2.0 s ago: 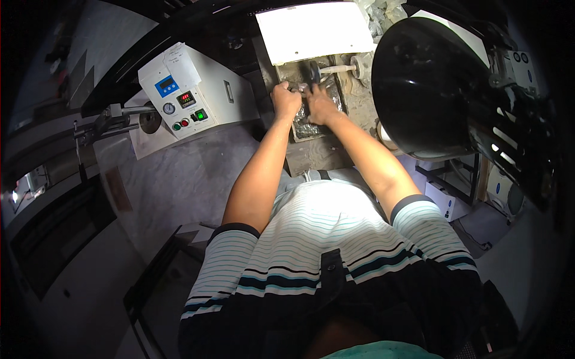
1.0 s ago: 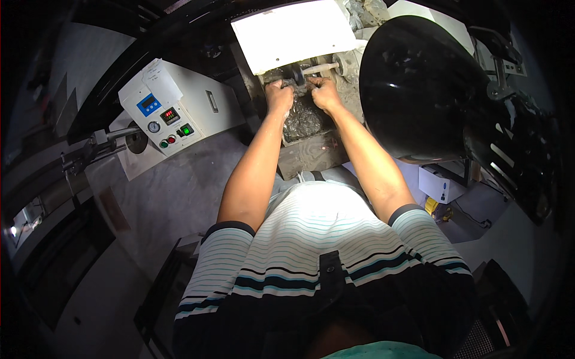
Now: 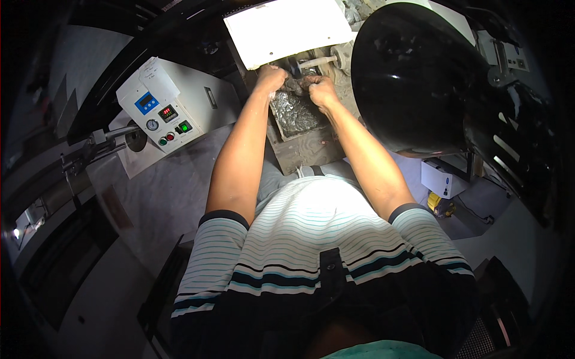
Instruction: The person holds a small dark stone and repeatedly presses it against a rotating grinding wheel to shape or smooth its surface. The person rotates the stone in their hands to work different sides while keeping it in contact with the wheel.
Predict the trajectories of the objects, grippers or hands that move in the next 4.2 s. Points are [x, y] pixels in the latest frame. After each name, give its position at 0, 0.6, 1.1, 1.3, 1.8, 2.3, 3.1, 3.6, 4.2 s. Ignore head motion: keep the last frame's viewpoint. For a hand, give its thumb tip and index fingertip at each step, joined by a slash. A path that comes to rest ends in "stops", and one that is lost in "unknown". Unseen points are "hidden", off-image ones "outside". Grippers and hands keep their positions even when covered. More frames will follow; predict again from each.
left hand: [285, 76]/[284, 79] [286, 79]/[286, 82] [294, 88]/[295, 85] [294, 90]/[294, 86] [290, 89]/[292, 86] [295, 88]/[295, 81] [288, 80]/[293, 78] [289, 78]/[297, 77] [291, 83]/[286, 78]
right hand: [305, 86]/[298, 82] [301, 87]/[297, 86] [314, 84]/[306, 77] [315, 85]/[307, 77] [309, 86]/[306, 81] [317, 84]/[309, 77] [314, 81]/[308, 77] [318, 83]/[312, 78] [312, 82]/[307, 77]

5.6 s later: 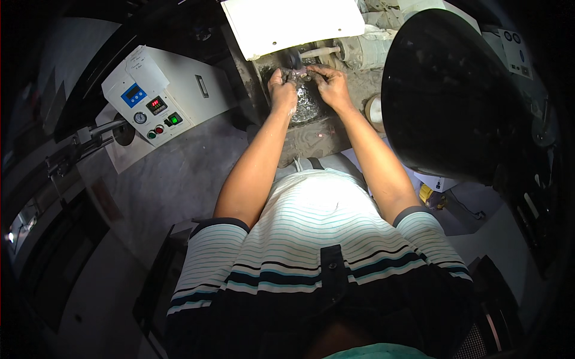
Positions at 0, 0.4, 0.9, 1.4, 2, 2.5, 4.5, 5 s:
small dark stone: [297, 73] [299, 73] [297, 72] [316, 71] [294, 73] [297, 71] [291, 72] [300, 71]
left hand: [296, 82]/[294, 66] [296, 80]/[297, 70] [285, 74]/[292, 69] [289, 69]/[295, 68] [289, 79]/[294, 72] [289, 78]/[295, 72] [284, 74]/[287, 73] [287, 71]/[289, 71]
right hand: [315, 75]/[310, 68] [314, 73]/[312, 67] [306, 75]/[305, 71] [309, 75]/[308, 73] [312, 77]/[308, 69] [312, 69]/[309, 63] [305, 79]/[301, 77] [306, 73]/[304, 70]

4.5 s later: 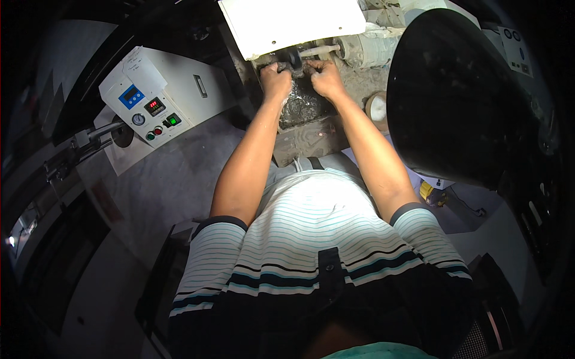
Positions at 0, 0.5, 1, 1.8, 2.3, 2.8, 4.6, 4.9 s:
small dark stone: [296, 69] [305, 68] [302, 79] [306, 74] [310, 72] [309, 70] [317, 71] [295, 80]
left hand: [288, 70]/[291, 70] [292, 68]/[294, 68] [300, 81]/[296, 78] [291, 69]/[294, 67] [304, 73]/[306, 67] [295, 70]/[294, 66] [319, 69]/[318, 62] [300, 80]/[300, 75]
right hand: [309, 76]/[305, 75] [311, 70]/[308, 67] [315, 80]/[312, 76] [314, 71]/[311, 70] [320, 69]/[316, 65] [312, 67]/[308, 64] [341, 75]/[337, 73] [310, 96]/[312, 74]

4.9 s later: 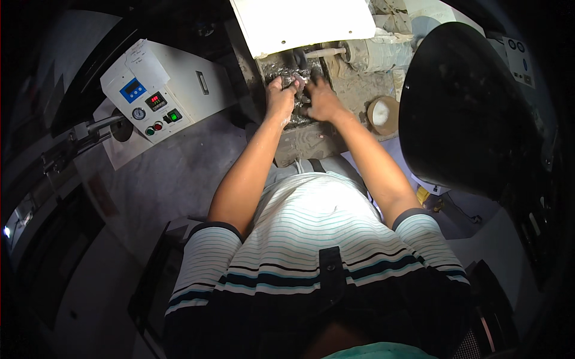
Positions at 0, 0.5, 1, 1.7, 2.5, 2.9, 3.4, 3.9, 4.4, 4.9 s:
small dark stone: [294, 83] [296, 84] [302, 76] [308, 77] [324, 71] [324, 62] [336, 64] [312, 64] [309, 69] [306, 71]
left hand: [298, 83]/[299, 78] [297, 86]/[299, 81] [298, 73]/[299, 70] [301, 76]/[293, 70] [314, 73]/[313, 70] [311, 59]/[315, 60] [330, 60]/[327, 61] [309, 65]/[307, 63] [299, 68]/[296, 65] [301, 75]/[299, 71]
right hand: [308, 99]/[311, 77] [318, 100]/[317, 89] [312, 75]/[308, 73] [314, 72]/[310, 73] [336, 70]/[330, 65] [329, 62]/[321, 63] [341, 56]/[337, 54] [331, 64]/[322, 63] [322, 69]/[317, 65] [317, 74]/[310, 71]

